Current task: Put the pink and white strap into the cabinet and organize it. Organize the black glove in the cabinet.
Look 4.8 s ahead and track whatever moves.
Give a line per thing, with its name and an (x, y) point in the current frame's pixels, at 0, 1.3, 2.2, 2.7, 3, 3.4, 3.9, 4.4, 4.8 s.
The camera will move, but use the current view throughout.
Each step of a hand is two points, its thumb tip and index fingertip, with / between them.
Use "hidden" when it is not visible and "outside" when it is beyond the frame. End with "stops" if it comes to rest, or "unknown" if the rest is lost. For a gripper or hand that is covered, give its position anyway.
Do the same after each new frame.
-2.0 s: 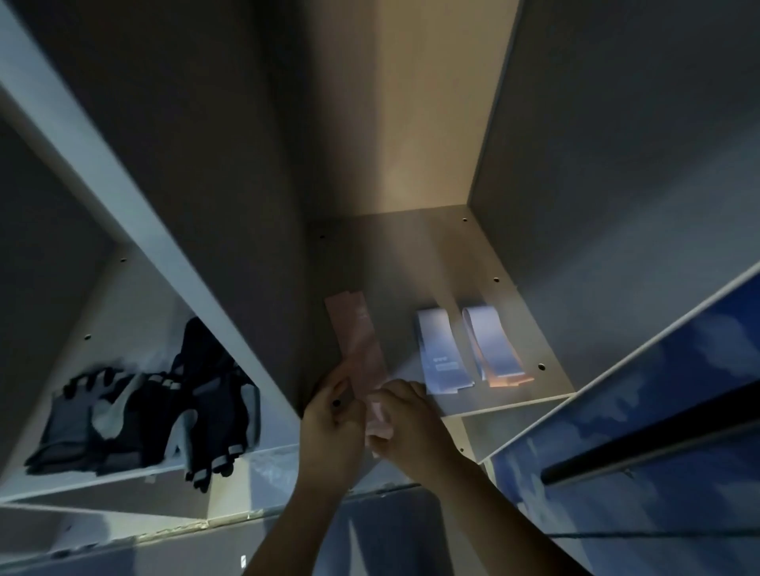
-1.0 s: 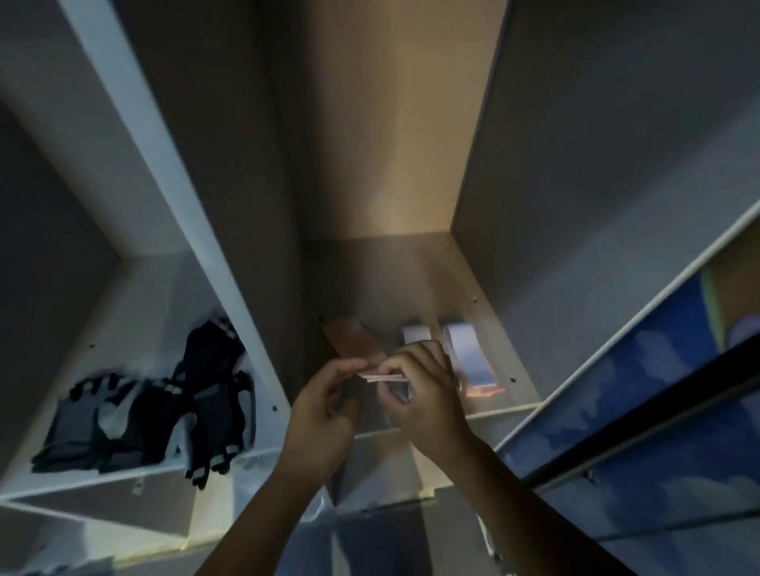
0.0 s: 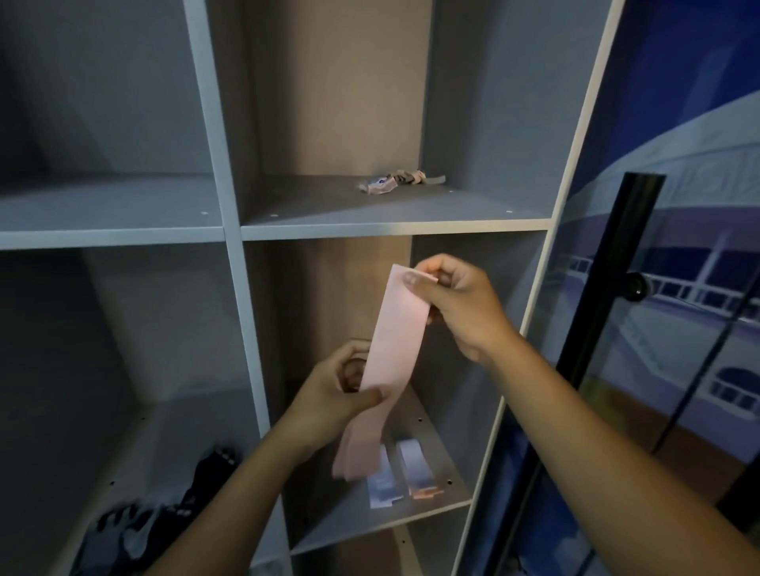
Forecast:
pink strap: (386, 371) (398, 359) (413, 355) (399, 370) (382, 412) (355, 480) (345, 479) (328, 492) (328, 492)
left hand: (391, 392)/(383, 349) (392, 303)/(374, 282) (402, 322)/(407, 309) (391, 344)/(391, 332) (379, 423)/(380, 413) (361, 505)/(348, 479) (347, 497)/(340, 491) (312, 562)/(318, 565) outside
right hand: (408, 279)/(413, 282) (390, 331)/(393, 301) (414, 308)/(423, 305) (424, 335)/(419, 322) (393, 388)/(393, 381) (363, 455)/(364, 449) (349, 455)/(354, 446) (332, 525)/(327, 511) (213, 561)/(214, 547)

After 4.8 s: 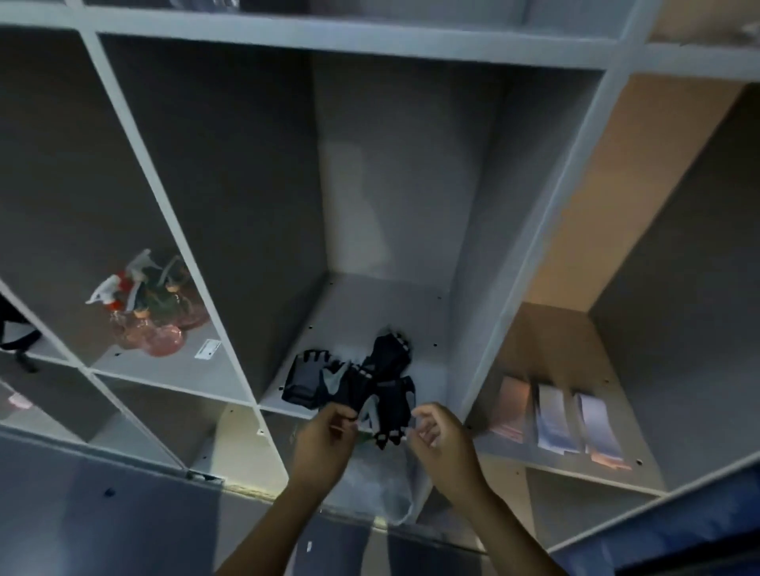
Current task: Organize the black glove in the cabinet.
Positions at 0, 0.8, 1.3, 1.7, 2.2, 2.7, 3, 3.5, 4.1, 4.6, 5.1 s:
black fingerless glove: (388, 354) (388, 354) (388, 354) (388, 354) (383, 359) (378, 340) (369, 317) (360, 272) (347, 284) (343, 280) (323, 300)
left hand: (351, 428)/(354, 424) (369, 397)/(374, 382) (375, 398)/(381, 382) (359, 383)/(365, 367) (340, 370)/(345, 353) (350, 355)/(353, 329) (361, 310)/(366, 279) (358, 250)/(365, 251) (344, 235)/(353, 233) (344, 250)/(359, 250) (324, 277)/(324, 269)
right hand: (410, 434)/(411, 423) (389, 399)/(408, 387) (413, 396)/(418, 383) (410, 395)/(423, 377) (388, 389)/(377, 359) (382, 334)/(386, 333) (377, 309)/(374, 297) (353, 280)/(388, 247) (340, 270)/(345, 249) (346, 252)/(353, 224) (337, 279)/(339, 261)

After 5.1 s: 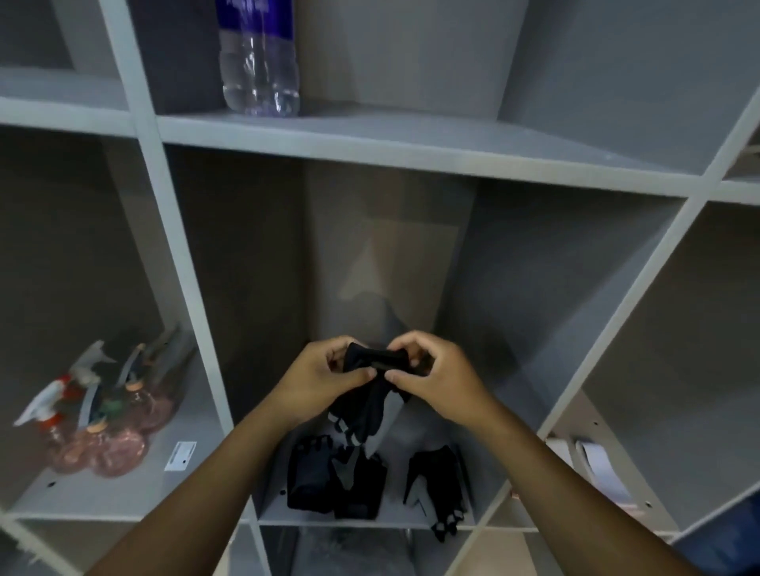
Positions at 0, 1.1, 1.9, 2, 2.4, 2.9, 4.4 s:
black and gray fingerless glove: (360, 487) (360, 487) (369, 470) (373, 464) (378, 468) (369, 455) (377, 469)
black and gray fingerless glove: (436, 487) (436, 487) (436, 487) (436, 487) (424, 479) (424, 487) (435, 460)
black fingerless glove: (369, 398) (321, 403) (320, 411) stops
left hand: (373, 374)/(372, 365) (310, 405)/(312, 386) (349, 484)/(360, 462) (355, 482)/(366, 463) (381, 492)/(383, 467) (404, 472)/(404, 467) (359, 451)/(358, 437)
right hand: (387, 375)/(389, 355) (318, 438)/(314, 427) (379, 510)/(370, 497) (386, 502)/(379, 492) (417, 505)/(424, 479) (424, 466)/(430, 451) (389, 460)/(400, 454)

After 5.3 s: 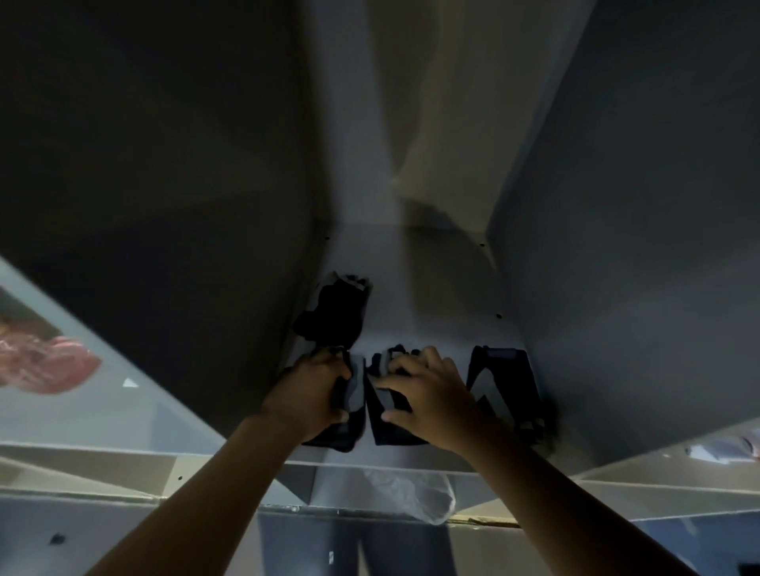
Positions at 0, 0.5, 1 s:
gray-backed black glove: (332, 410) (334, 403) (310, 403)
black and gray fingerless glove: (394, 398) (410, 402) (407, 414)
left hand: (346, 412)/(352, 370) (357, 386)/(356, 367) (343, 399)/(340, 363)
right hand: (383, 423)/(380, 384) (398, 412)/(404, 379) (333, 328)/(332, 317)

